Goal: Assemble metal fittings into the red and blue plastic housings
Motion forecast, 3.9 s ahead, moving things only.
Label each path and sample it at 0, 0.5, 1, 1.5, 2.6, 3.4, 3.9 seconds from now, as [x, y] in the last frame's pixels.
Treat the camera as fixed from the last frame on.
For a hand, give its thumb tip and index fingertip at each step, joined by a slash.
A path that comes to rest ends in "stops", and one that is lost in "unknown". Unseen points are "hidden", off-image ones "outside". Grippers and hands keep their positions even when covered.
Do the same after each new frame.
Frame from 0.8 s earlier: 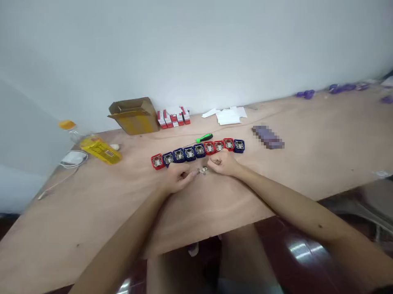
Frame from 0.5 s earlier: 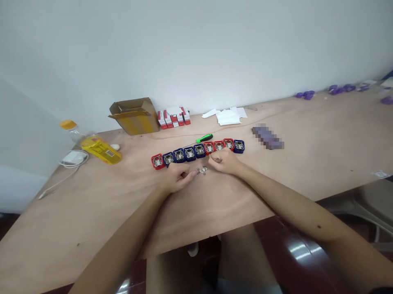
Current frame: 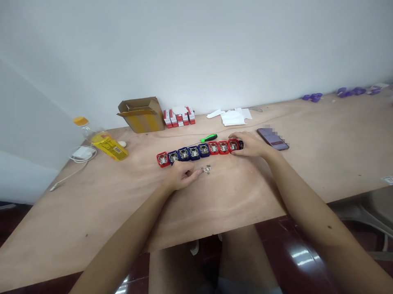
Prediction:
red plastic housing with metal fitting: [234, 145] [201, 159] [196, 165] [194, 166] [201, 169] stops
left hand: [199, 170]/[185, 177] [197, 168]/[196, 149] [195, 172]/[198, 156] [196, 175]/[198, 156] [198, 166]/[198, 158] [197, 165]/[195, 156] [196, 164]/[193, 157]
right hand: [233, 152]/[229, 142] [202, 167]/[193, 154] [201, 172]/[193, 159] [201, 172]/[194, 162] [199, 160]/[198, 161] [202, 157]/[196, 159] [204, 157]/[195, 158]

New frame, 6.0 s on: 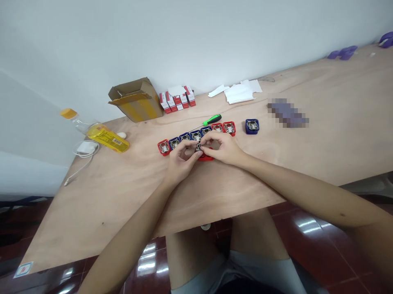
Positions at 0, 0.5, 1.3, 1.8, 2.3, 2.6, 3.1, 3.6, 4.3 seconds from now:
red plastic housing with metal fitting: [205, 154] [205, 154] [204, 165] [206, 167] [208, 160] [209, 161] [209, 159] stops
left hand: [202, 153]/[199, 143] [202, 152]/[199, 143] [206, 155]/[208, 151] [210, 157]/[209, 153] [204, 152]/[205, 148] [209, 157]/[207, 146] [207, 156]/[203, 147] [204, 152]/[199, 147] [203, 151]/[199, 147]
right hand: [203, 148]/[202, 146] [203, 146]/[198, 137] [211, 158]/[206, 150] [211, 157]/[206, 150] [204, 151]/[206, 154] [205, 152]/[205, 152] [204, 150]/[203, 151] [208, 145]/[202, 147] [208, 144]/[201, 148]

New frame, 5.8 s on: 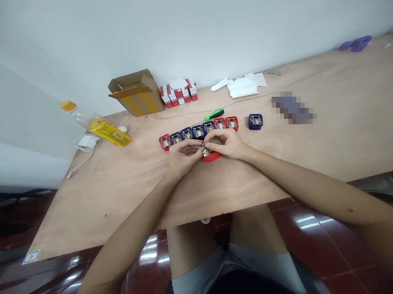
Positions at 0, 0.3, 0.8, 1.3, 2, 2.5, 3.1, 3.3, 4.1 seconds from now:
red plastic housing with metal fitting: [211, 155] [211, 157] [211, 156] [211, 157] [211, 156] [213, 161] stops
left hand: [207, 148]/[203, 144] [207, 150]/[204, 146] [209, 150]/[204, 145] [207, 149]/[203, 146] [208, 149]/[204, 145] [210, 153]/[208, 149] [213, 154]/[206, 151] stops
right hand: [205, 146]/[205, 144] [206, 149]/[203, 142] [205, 148]/[203, 142] [206, 150]/[202, 140] [205, 147]/[201, 140] [215, 149]/[209, 146] [214, 154]/[206, 150] [213, 153]/[204, 146] [212, 151]/[201, 149]

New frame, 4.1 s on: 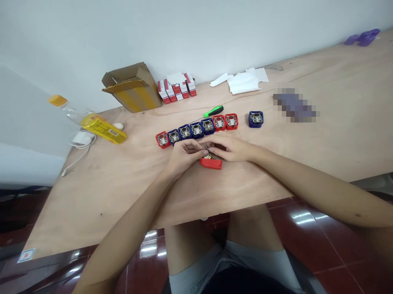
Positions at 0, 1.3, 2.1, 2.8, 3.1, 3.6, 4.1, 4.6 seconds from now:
red plastic housing with metal fitting: [211, 162] [207, 145] [215, 131] [243, 119] stops
red plastic housing with metal fitting: [231, 122] [231, 122] [231, 122] [231, 122] [231, 122] [230, 122] [230, 117] [200, 145]
left hand: [212, 153]/[203, 151] [205, 148]/[202, 138] [202, 146]/[205, 141] [192, 148]/[199, 144] [192, 147]/[199, 143] [194, 149]/[206, 142] [200, 150]/[210, 149] [205, 150]/[203, 138]
right hand: [210, 149]/[199, 147] [208, 156]/[203, 138] [219, 142]/[216, 118] [241, 127]/[240, 102] [241, 130]/[237, 107] [233, 130]/[227, 118] [232, 127]/[230, 113] [209, 150]/[209, 141]

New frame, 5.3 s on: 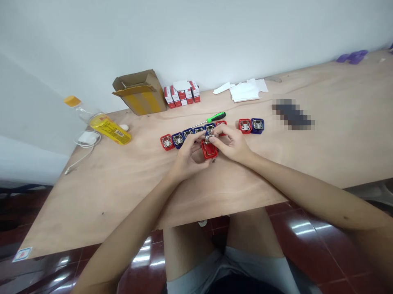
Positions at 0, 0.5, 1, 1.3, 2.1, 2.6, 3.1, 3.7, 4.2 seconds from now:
left hand: [212, 159]/[209, 134] [205, 149]/[206, 138] stops
right hand: [211, 138]/[215, 140] [209, 141]/[207, 145] [208, 144]/[206, 144] [208, 143]/[205, 144] [212, 141]/[203, 140] [213, 140]/[203, 139] [213, 139]/[203, 139] [214, 139]/[204, 140] [208, 142]/[206, 142]

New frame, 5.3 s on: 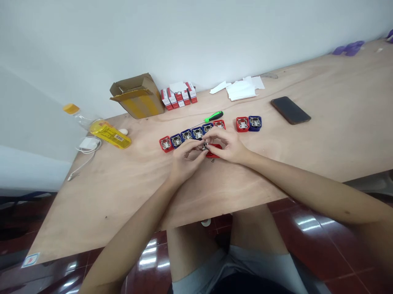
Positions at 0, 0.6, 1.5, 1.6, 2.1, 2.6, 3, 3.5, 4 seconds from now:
red plastic housing with metal fitting: [211, 151] [211, 151] [211, 151] [211, 151] [205, 160] [212, 166] [213, 166] [214, 161] [213, 158]
left hand: [207, 151]/[207, 142] [207, 152]/[206, 141] [207, 151]/[205, 141] [207, 151]/[205, 141] [199, 150]/[199, 144] [208, 156]/[210, 151] [210, 155]/[209, 149] [209, 157]/[207, 146] [208, 154]/[205, 145]
right hand: [208, 146]/[202, 140] [208, 145]/[203, 136] [208, 145]/[202, 136] [209, 144]/[202, 135] [213, 152]/[208, 150] [211, 155]/[206, 150] [210, 153]/[205, 148] [206, 154]/[207, 153] [206, 151]/[208, 151]

